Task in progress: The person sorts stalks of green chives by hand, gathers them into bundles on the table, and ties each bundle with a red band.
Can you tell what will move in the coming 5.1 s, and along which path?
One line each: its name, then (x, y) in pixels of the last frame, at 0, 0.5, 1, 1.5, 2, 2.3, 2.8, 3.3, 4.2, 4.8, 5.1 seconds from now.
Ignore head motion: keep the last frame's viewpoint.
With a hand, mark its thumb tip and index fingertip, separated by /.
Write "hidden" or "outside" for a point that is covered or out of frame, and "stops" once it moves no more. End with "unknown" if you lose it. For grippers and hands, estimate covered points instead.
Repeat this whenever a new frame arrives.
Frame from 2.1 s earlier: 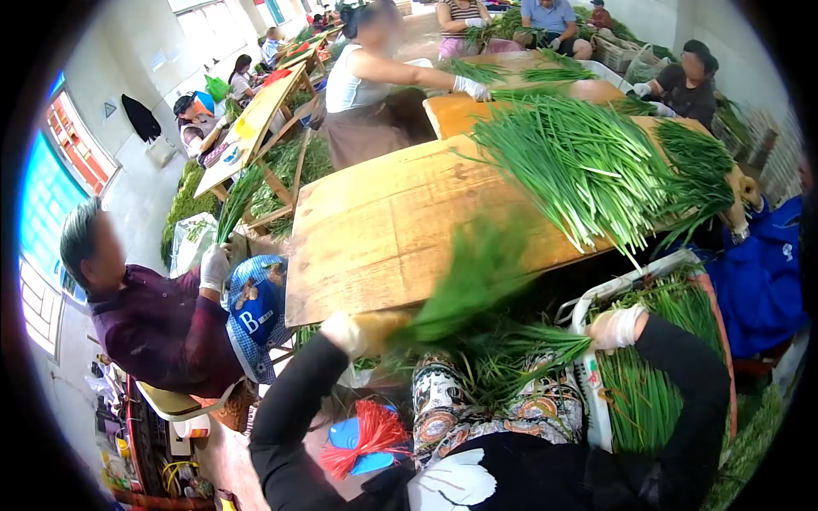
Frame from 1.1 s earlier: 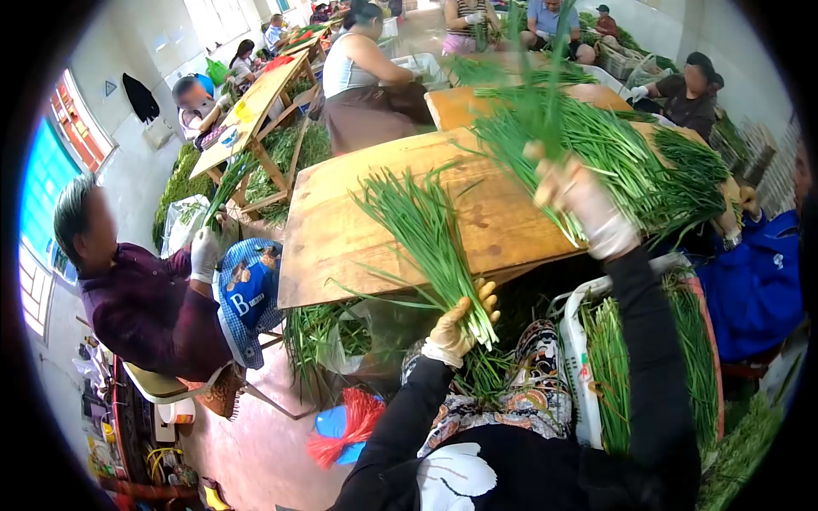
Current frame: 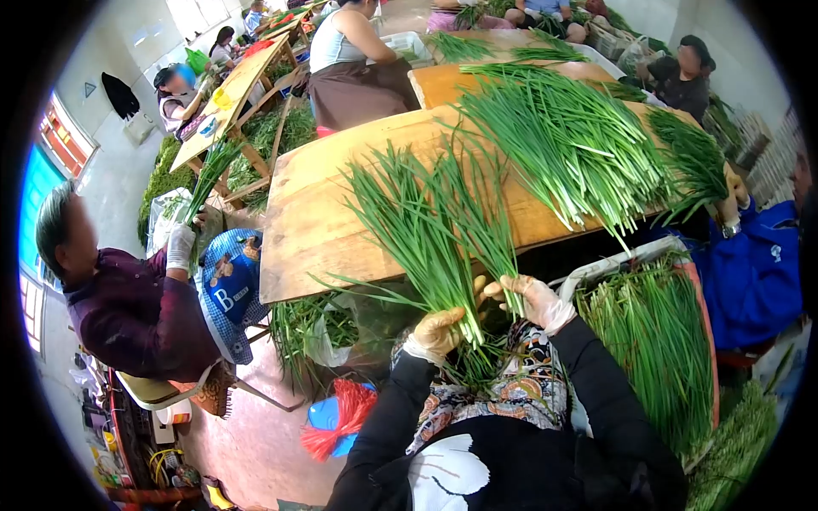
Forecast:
bunch of green chives: (419, 243) (437, 239) (400, 264) (515, 99) (538, 153) stops
left hand: (456, 315)/(474, 285) (484, 324)/(486, 306) (425, 276)/(441, 261) (277, 225)/(317, 188) (316, 343)/(328, 332) (333, 360)/(343, 352) (323, 409)/(338, 411) (316, 456)/(319, 455) (333, 411)/(334, 410) (336, 429)/(334, 427) (338, 427)/(330, 420)
right hand: (508, 272)/(494, 283) (474, 303)/(462, 293) (463, 345)/(460, 301) (563, 175)/(574, 126) (572, 204)/(593, 178) (586, 222)/(607, 189) (594, 299)/(593, 278) (492, 319)/(478, 313) (395, 357)/(381, 357) (313, 414)/(291, 401) (330, 419)/(332, 417)

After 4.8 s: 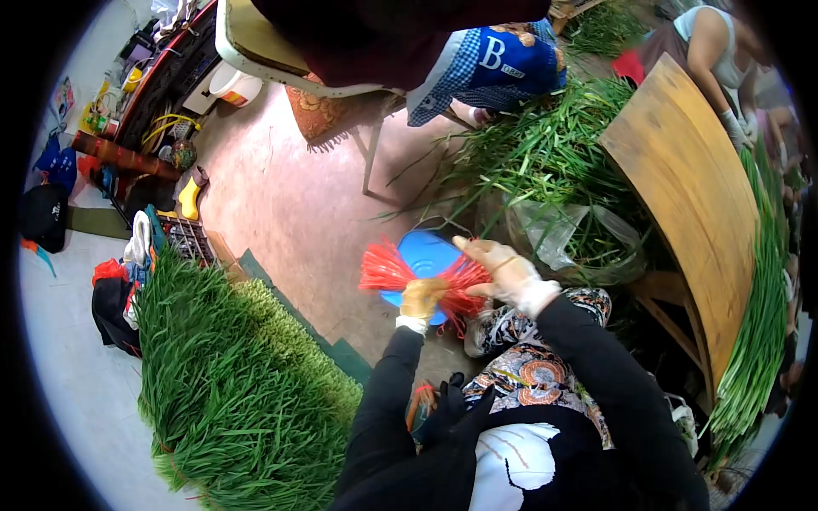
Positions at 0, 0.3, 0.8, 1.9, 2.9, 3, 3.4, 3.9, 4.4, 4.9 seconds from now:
bunch of green chives: (756, 332) (756, 332) (756, 332) (756, 332) (756, 332) (756, 332) (766, 316) (764, 334) (766, 325) (763, 327)
red tying band: hidden hidden (719, 286) (767, 349) (774, 391) stops
left hand: (437, 293)/(437, 290) (443, 294)/(443, 281) (421, 290)/(422, 276) (702, 330)/(721, 325) (750, 319)/(761, 290) (753, 340)/(753, 314) (746, 352)/(737, 347) (753, 357)/(746, 360) (762, 346)/(752, 353) (759, 344)/(751, 355)
right hand: (478, 289)/(470, 248) (454, 287)/(453, 284) (689, 314)/(687, 302) (738, 346)/(740, 340) (753, 387)/(750, 392) (743, 390)/(736, 401) (733, 357)/(732, 355) (756, 390)/(736, 378) (719, 361)/(729, 354) (682, 415)/(686, 407)

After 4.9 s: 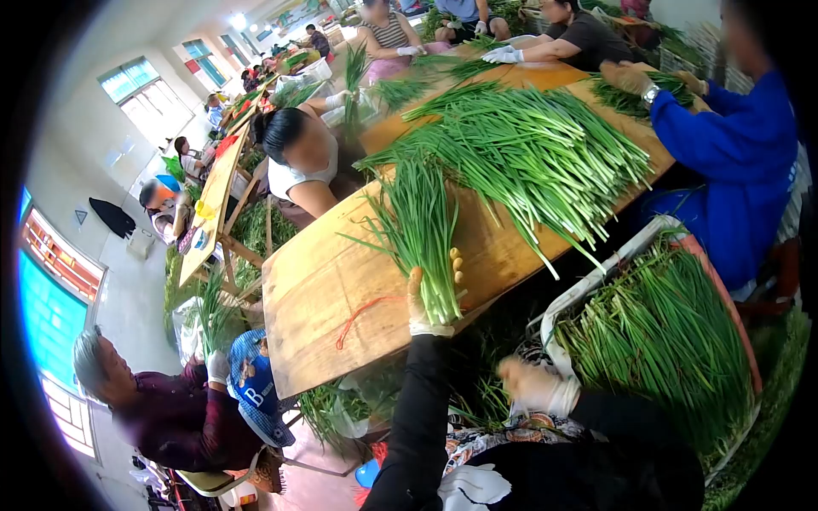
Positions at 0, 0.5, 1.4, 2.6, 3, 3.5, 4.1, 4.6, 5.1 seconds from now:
bunch of green chives: (424, 233) (424, 236) (493, 222) (363, 155) (340, 176) (387, 143) (455, 197) (454, 203) (450, 209)
left hand: (415, 270)/(453, 253) (420, 268)/(451, 252) (511, 309)/(466, 258) (438, 192)/(426, 179) (414, 195)/(406, 177) (412, 182)/(420, 168) (475, 284)/(471, 280) (475, 303)/(478, 299) (480, 276)/(451, 258)
right hand: (507, 361)/(503, 350) (472, 300)/(471, 286) (485, 264)/(481, 252) (439, 250)/(433, 188) (435, 260)/(444, 205) (442, 263)/(440, 243) (467, 245)/(455, 248) (468, 250)/(462, 250) (463, 256)/(455, 259)

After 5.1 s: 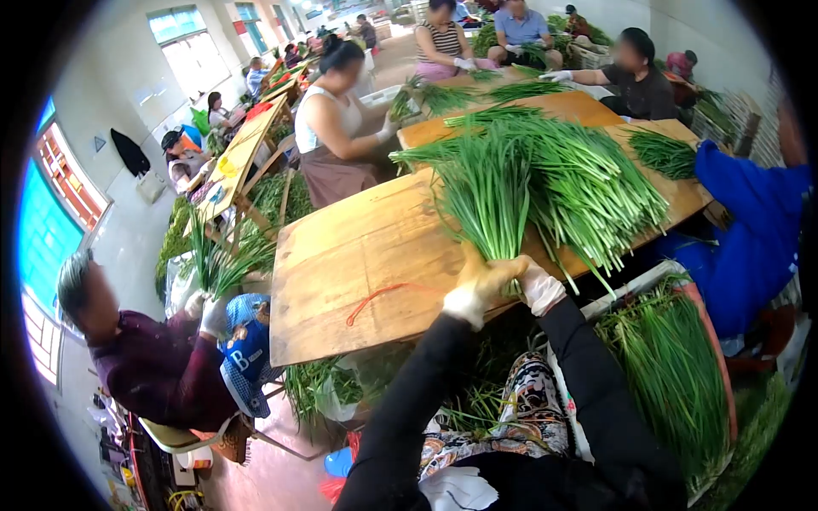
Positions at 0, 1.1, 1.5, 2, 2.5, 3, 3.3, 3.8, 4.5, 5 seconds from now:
bunch of green chives: (492, 211) (394, 260) (388, 257) stops
red tying band: (403, 286) (403, 286) (433, 282) (430, 278) (430, 279) (347, 308) stops
bunch of green chives: hidden hidden hidden hidden hidden hidden hidden hidden (516, 205) (488, 205)
left hand: (515, 274)/(485, 256) (408, 278)/(365, 257) (371, 288)/(360, 261) (425, 309)/(424, 276) (418, 311)/(414, 276) (425, 313)/(420, 274) (461, 283)/(452, 242) (541, 192)/(534, 208) (503, 205)/(486, 209) (484, 259)/(472, 233)
right hand: (493, 258)/(483, 260) (442, 288)/(445, 270) (457, 287)/(456, 277) (456, 276)/(460, 273) (457, 276)/(456, 274) (461, 279)/(456, 269) (541, 257)/(541, 239) (582, 195)/(610, 152) (574, 213)/(590, 219) (529, 256)/(549, 265)

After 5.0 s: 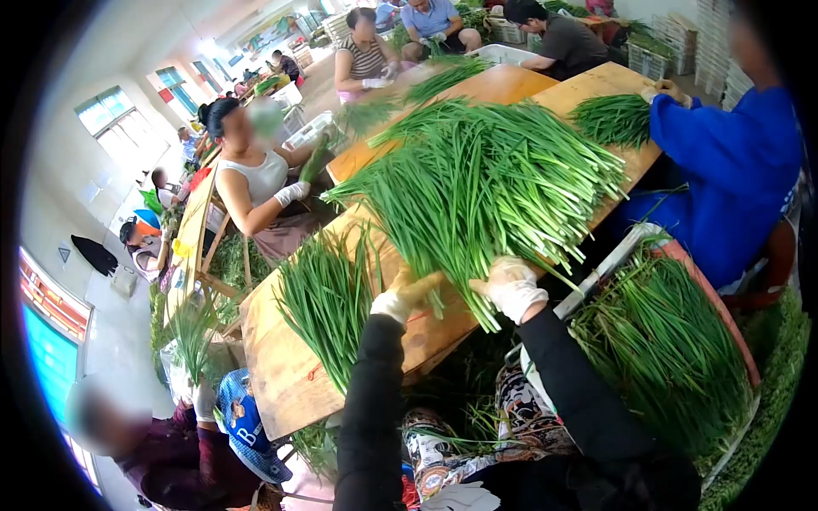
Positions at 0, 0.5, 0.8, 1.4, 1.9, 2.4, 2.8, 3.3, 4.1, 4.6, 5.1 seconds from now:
bunch of green chives: (422, 230) (422, 217) (400, 231) (381, 174) (364, 169) (339, 190) (352, 164) (400, 176) (382, 233) (301, 315) (304, 337)
left hand: (431, 290)/(414, 263) (457, 273)/(396, 243) (426, 270)/(417, 265) (468, 291)/(422, 248) (452, 276)/(448, 247) (435, 244)/(413, 209) (429, 243)/(423, 218) (443, 255)/(443, 236) (431, 258)/(384, 250) (317, 308)/(272, 296) (342, 342)/(301, 312)
right hand: (474, 280)/(501, 280) (478, 281)/(483, 286) (486, 244)/(484, 242) (397, 264)/(398, 229) (407, 268)/(407, 180) (457, 254)/(437, 178) (424, 291)/(436, 228) (438, 286)/(444, 256) (439, 328)/(454, 289) (332, 396)/(347, 333) (334, 425)/(344, 365)

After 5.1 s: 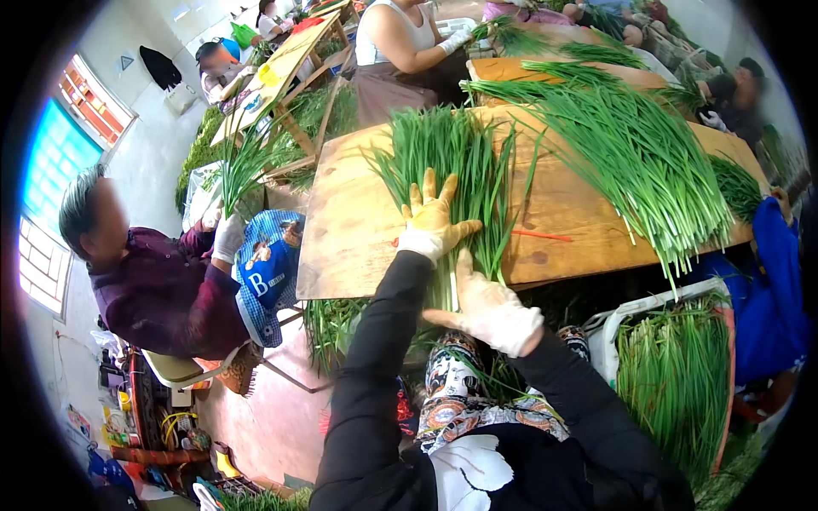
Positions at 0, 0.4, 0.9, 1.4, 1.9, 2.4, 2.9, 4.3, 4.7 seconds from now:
bunch of green chives: hidden hidden hidden hidden hidden hidden hidden (645, 155) (690, 97)
left hand: (475, 223)/(441, 170) (480, 216)/(450, 172) (415, 264)/(368, 238) (427, 268)/(391, 235) (424, 256)/(398, 227) (439, 233)/(414, 210) (444, 231)/(420, 189) (652, 201)/(650, 205) (688, 116)/(683, 134)
right hand: (431, 311)/(475, 247) (509, 251)/(509, 243) (435, 244)/(432, 204) (443, 266)/(439, 219) (437, 280)/(435, 228) (436, 288)/(445, 220) (659, 234)/(676, 217) (662, 216)/(665, 212) (657, 208)/(666, 179)

